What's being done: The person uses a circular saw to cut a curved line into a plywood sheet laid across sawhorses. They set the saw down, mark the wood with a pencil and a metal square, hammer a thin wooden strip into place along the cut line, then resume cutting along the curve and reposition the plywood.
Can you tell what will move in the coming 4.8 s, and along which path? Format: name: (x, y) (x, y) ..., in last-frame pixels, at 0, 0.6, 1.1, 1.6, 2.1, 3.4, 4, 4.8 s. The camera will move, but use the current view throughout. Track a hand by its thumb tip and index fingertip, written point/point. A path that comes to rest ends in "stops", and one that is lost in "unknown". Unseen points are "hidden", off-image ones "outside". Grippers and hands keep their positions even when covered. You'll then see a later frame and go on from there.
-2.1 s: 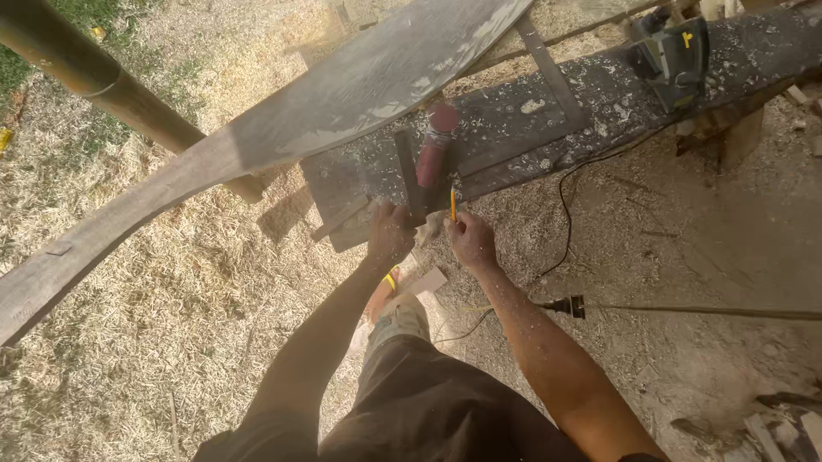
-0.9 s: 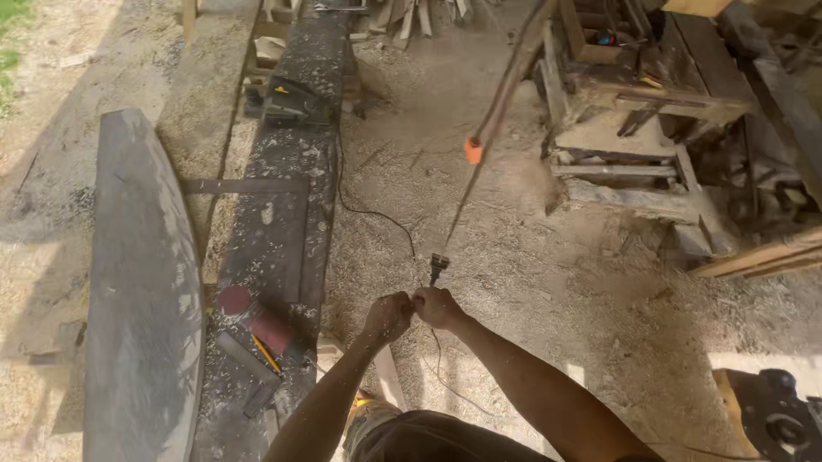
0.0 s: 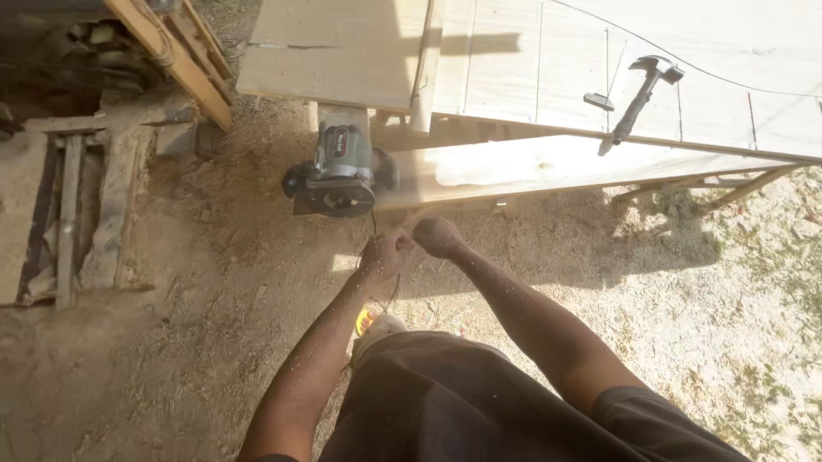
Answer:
thin wooden strip with nails: (429, 54) (429, 54) (434, 26) (442, 15) (578, 28) (586, 69) (586, 53) (318, 59)
claw hammer with black handle: (638, 103) (638, 103) (638, 103) (638, 103) (638, 103) (638, 103) (642, 102) (380, 54)
small metal try square with black stock: (606, 80) (606, 80) (606, 80) (606, 80) (606, 80) (601, 96) (625, 100) (379, 35)
left hand: (411, 243)/(408, 241) (441, 146)/(408, 136) (437, 141)/(416, 144) (445, 133)/(436, 138) (529, 152)/(523, 151) (555, 189)/(544, 182) (555, 172)/(543, 170) (392, 163)/(394, 171)
right hand: (406, 229)/(416, 241) (441, 152)/(451, 149) (429, 124)/(442, 90) (444, 121)/(450, 96) (577, 134)/(611, 124) (594, 114)/(604, 122) (618, 118)/(631, 125) (380, 94)/(378, 84)

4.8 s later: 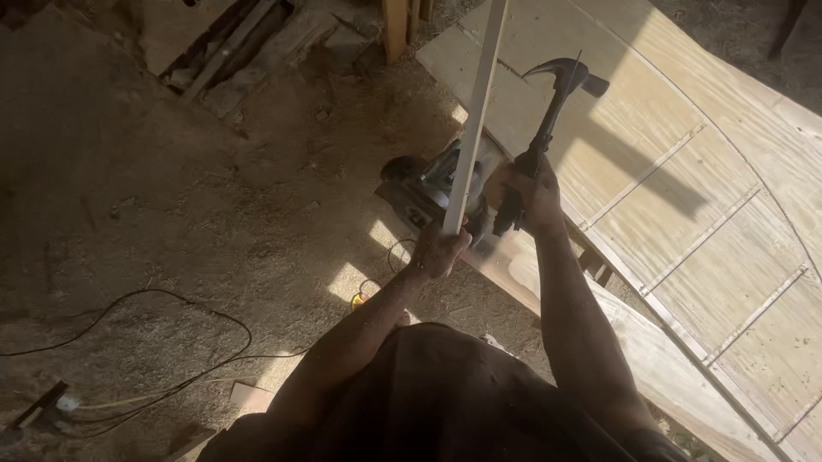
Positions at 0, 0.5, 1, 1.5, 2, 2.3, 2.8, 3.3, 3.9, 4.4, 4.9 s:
thin wooden strip with nails: (478, 115) (159, 134) (117, 144) (127, 108) (135, 63) (127, 24) (131, 16) (74, 48) outside outside outside
claw hammer with black handle: (539, 141) (241, 145) (157, 135) (141, 89) (149, 45) (144, 10) (172, 10) (107, 20) (35, 125) outside outside
small metal try square with black stock: (555, 122) (241, 119) (206, 91) (178, 69) outside outside outside outside hidden hidden hidden
left hand: (469, 234)/(465, 238) (249, 175)/(263, 187) (154, 132)/(167, 131) (143, 90)/(154, 93) (146, 43)/(159, 53) (136, 3)/(150, 17) outside/(168, 8) (125, 60)/(135, 63) (62, 161)/(69, 177) (15, 252)/(26, 253) outside
right hand: (508, 174)/(516, 162) (242, 164)/(243, 165) (162, 141)/(171, 147) (166, 69)/(176, 76) outside outside (148, 19)/(162, 31) (95, 35)/(103, 34) (40, 143)/(47, 138) outside outside

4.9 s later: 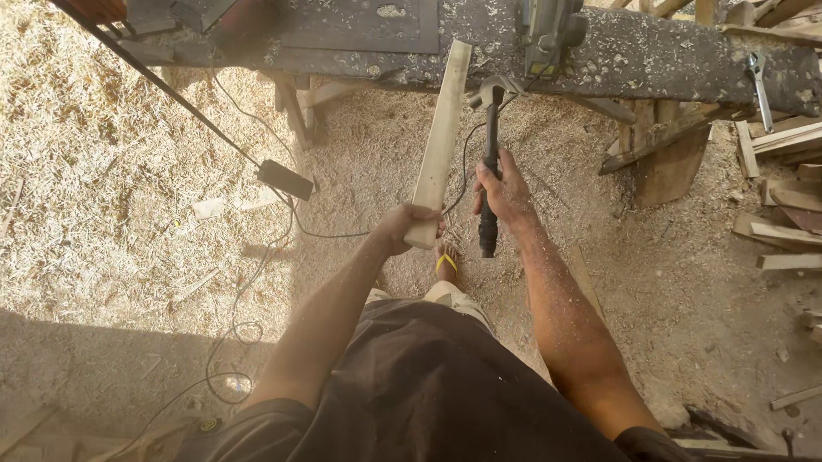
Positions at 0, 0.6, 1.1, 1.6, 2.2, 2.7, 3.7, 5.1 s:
thin wooden strip with nails: (439, 144) (463, 106) (459, 120) (458, 130) (445, 152) (442, 149) (434, 160) outside
claw hammer with black handle: (491, 164) (503, 182) (489, 196) (506, 138) (487, 122) (519, 46) (477, 119) outside
left hand: (433, 212)/(439, 216) (449, 207)/(457, 203) (456, 215)/(439, 205) (462, 210)/(443, 224) (447, 233)/(432, 247) (441, 232)/(428, 241) (437, 248)/(416, 253) outside
right hand: (480, 168)/(480, 163) (497, 174)/(500, 189) (488, 197)/(492, 210) (500, 128)/(502, 148) (480, 110)/(484, 131) (510, 52)/(506, 58) (468, 115)/(470, 130) outside

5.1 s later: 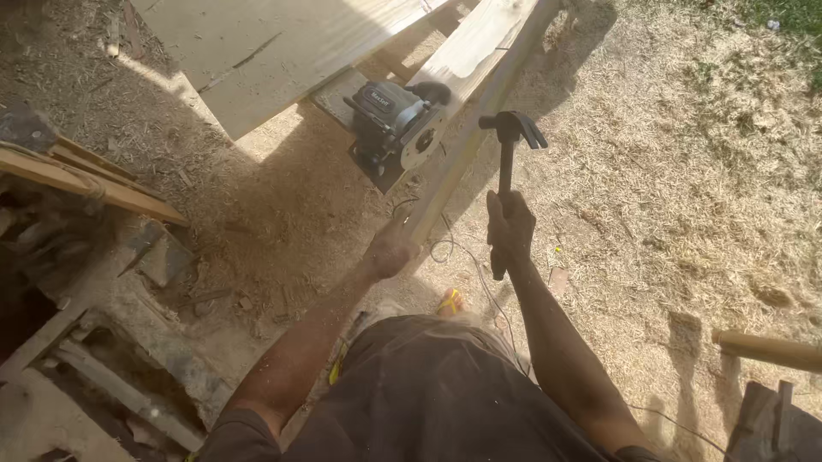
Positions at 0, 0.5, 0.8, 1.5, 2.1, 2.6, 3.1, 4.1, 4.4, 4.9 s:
thin wooden strip with nails: (473, 128) (342, 23) outside outside (258, 25) (283, 16) (286, 10) (293, 31) stops
claw hammer with black handle: (505, 190) (461, 95) (421, 54) (405, 35) (385, 46) (380, 48) (376, 54) (370, 51) (369, 49) (359, 23)
left hand: (414, 247)/(413, 207) (364, 136)/(342, 97) (339, 91)/(314, 66) (365, 77)/(341, 78) (325, 70)/(306, 85) (340, 72)/(318, 81) (344, 71)/(321, 77) (351, 85)/(325, 87) stops
right hand: (491, 195)/(492, 203) (451, 102)/(455, 111) (412, 60)/(421, 74) (395, 38)/(407, 49) (373, 46)/(388, 54) (371, 49)/(383, 56) (368, 58)/(381, 63) (362, 54)/(375, 58) (362, 51)/(376, 57) (352, 26)/(367, 36)

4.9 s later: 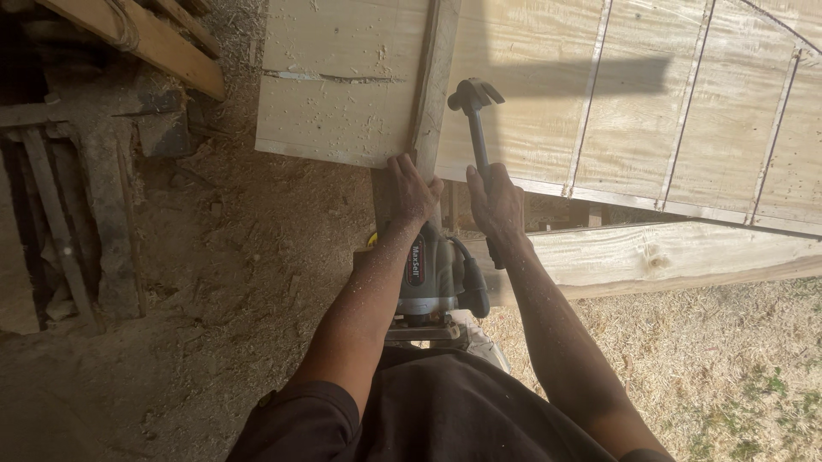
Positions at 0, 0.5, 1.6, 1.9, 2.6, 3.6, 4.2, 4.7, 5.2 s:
claw hammer with black handle: (484, 167) (474, 170) (478, 170) (480, 180) (501, 173) (485, 167) (477, 167) (485, 157) (492, 148)
left hand: (438, 179)/(410, 160) (439, 177)/(410, 159) (439, 170)/(412, 163) (439, 171)/(413, 162) (442, 161)/(403, 118) (435, 181)/(406, 121) stops
right hand: (472, 169)/(481, 181) (474, 170)/(479, 188) (481, 186)/(485, 189) (474, 187)/(485, 184) (501, 170)/(501, 191) (484, 162)/(486, 181) (475, 164)/(478, 183) (484, 154)/(485, 176) (491, 144)/(489, 167)

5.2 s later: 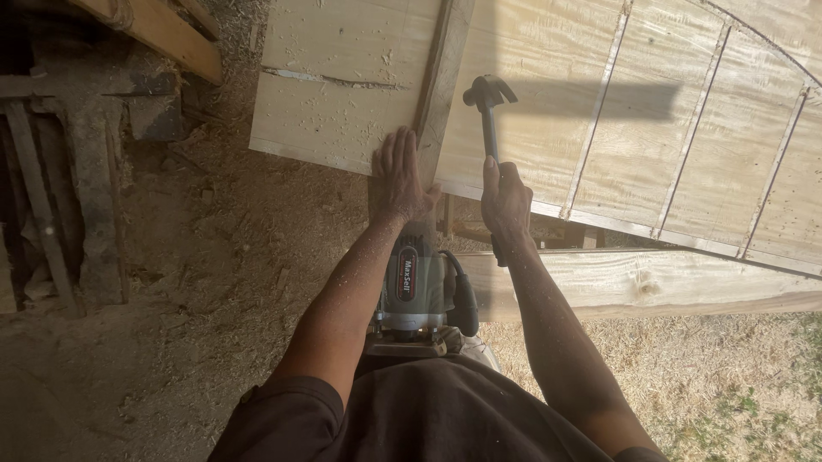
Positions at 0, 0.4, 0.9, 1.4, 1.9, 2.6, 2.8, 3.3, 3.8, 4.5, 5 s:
thin wooden strip with nails: (442, 82) (443, 83) (443, 82) (444, 81) (453, 47) (447, 71) (448, 67) (439, 61) stops
claw hammer with black handle: (493, 164) (487, 166) (490, 169) (496, 164) (508, 112) outside outside (602, 113) (634, 176) (495, 184) (537, 182)
left hand: (435, 186)/(407, 130) (433, 186)/(406, 130) (433, 186)/(407, 130) (451, 178)/(410, 118) (449, 102)/(450, 46) (447, 78)/(445, 58) (452, 69)/(446, 54) (435, 97)/(436, 63) (423, 172)/(403, 150) (428, 186)/(401, 159) (428, 197)/(391, 160)
right hand: (493, 161)/(489, 183) (486, 164)/(484, 185) (489, 167)/(486, 187) (494, 160)/(491, 181) (511, 115)/(507, 128) outside outside/(508, 22) (594, 111)/(602, 127) (623, 172)/(637, 183) (497, 197)/(497, 190) (532, 192)/(546, 192)

